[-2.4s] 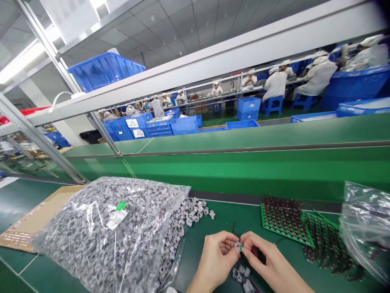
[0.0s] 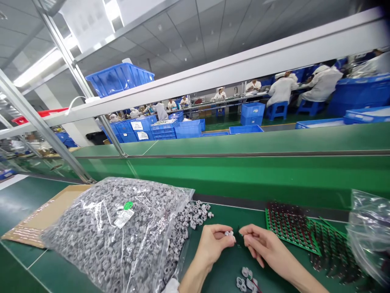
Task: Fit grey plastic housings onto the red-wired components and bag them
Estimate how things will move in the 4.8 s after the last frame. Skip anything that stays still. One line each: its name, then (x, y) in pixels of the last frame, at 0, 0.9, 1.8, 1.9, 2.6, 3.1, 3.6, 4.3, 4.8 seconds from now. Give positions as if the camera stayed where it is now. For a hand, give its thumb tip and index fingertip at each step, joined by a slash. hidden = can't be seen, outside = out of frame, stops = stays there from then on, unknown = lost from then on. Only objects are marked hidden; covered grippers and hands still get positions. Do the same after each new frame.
grey plastic housing: (229, 234) (239, 243) (236, 242) (236, 249) (233, 268) (233, 268) (233, 268) (233, 268) hidden
grey plastic housing: hidden hidden hidden hidden (216, 222) (233, 237) (233, 239) (233, 242) (243, 260)
small red-wired component: (242, 237) (243, 245) (238, 242) (237, 250) hidden hidden hidden hidden hidden
small red-wired component: hidden hidden hidden hidden (237, 236) (236, 237) (236, 241) (236, 242) (252, 267)
left hand: (240, 235)/(233, 231) (242, 245)/(245, 240) (236, 248)/(240, 241) (236, 253)/(238, 247) (213, 224)/(220, 220) (232, 238)/(235, 234) (230, 244)/(239, 238) (231, 244)/(240, 239) (237, 259)/(241, 253)
right hand: (241, 232)/(243, 238) (247, 248)/(247, 238) (240, 240)/(246, 252) (241, 238)/(242, 247) (239, 233)/(239, 240) (233, 235)/(240, 244) (236, 239)/(244, 247) (236, 240)/(241, 249) unknown

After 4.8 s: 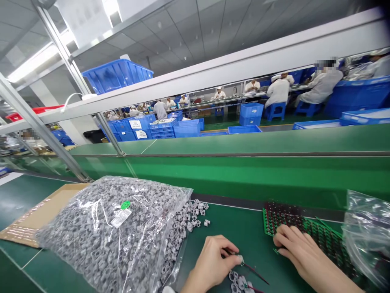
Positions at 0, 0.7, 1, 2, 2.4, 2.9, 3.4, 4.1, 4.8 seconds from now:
grey plastic housing: hidden (227, 237) (235, 247) (238, 248) (239, 250) (240, 251) (235, 257) hidden hidden
small red-wired component: hidden (244, 242) (239, 248) (242, 253) (241, 253) (243, 254) hidden hidden hidden
bunch of wired grey housings: (240, 283) (240, 283) (240, 283) (240, 283) (240, 283) (240, 283) (239, 280) outside outside
green circuit panel with red wires: (285, 221) (285, 221) (285, 221) (285, 221) (285, 221) (285, 221) (285, 221) (285, 221) (272, 210)
left hand: (235, 259)/(238, 252) (229, 240)/(229, 231) (241, 247)/(238, 241) (237, 257)/(241, 247) (238, 255)/(241, 248) (240, 256)/(245, 251) (230, 250)/(238, 257) (252, 248)/(258, 252) (258, 212)/(263, 215)

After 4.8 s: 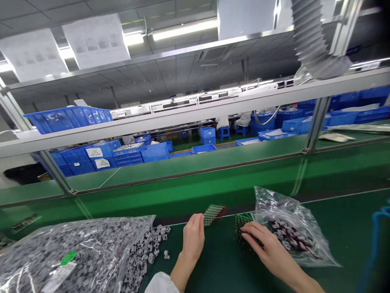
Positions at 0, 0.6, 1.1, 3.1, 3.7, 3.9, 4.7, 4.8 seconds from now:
green circuit panel with red wires: (213, 214) (206, 263) (194, 234) (205, 266) (192, 263) (194, 267) (189, 266) (189, 266)
left hand: (202, 219)/(208, 221) (194, 244)/(195, 251) (194, 242)/(202, 236) (203, 265)/(203, 256) (198, 257)/(187, 242) (192, 249)/(190, 242) (213, 247)/(215, 259) (216, 250)/(216, 260)
right hand: (244, 234)/(241, 233) (207, 241)/(218, 249) (211, 230)/(218, 246) (219, 253)/(214, 251) (219, 244)/(227, 261) (217, 249)/(223, 264) stops

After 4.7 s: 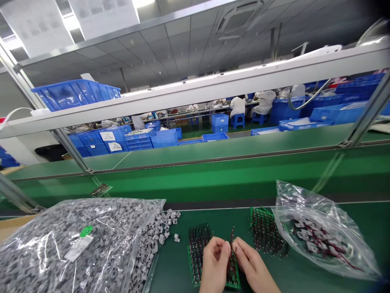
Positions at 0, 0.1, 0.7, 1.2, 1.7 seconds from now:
narrow strip of red-wired boards: (233, 265) (232, 266) (235, 258) (239, 255) (228, 242)
left hand: (228, 240)/(228, 250) (231, 244)/(228, 252) (235, 248)/(232, 248) (232, 246)/(237, 251) (232, 243)/(228, 251)
right hand: (232, 245)/(238, 259) (232, 244)/(236, 259) (236, 240)/(238, 252) (243, 236)/(244, 250) (230, 248)/(234, 261)

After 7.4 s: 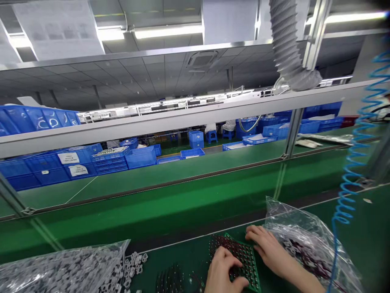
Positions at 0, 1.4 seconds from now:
green circuit panel with red wires: (235, 259) (227, 244)
partial green panel with dark wires: (247, 260) (235, 248)
left hand: (246, 280)/(242, 265) (184, 244)/(188, 244)
right hand: (257, 241)/(249, 240) outside

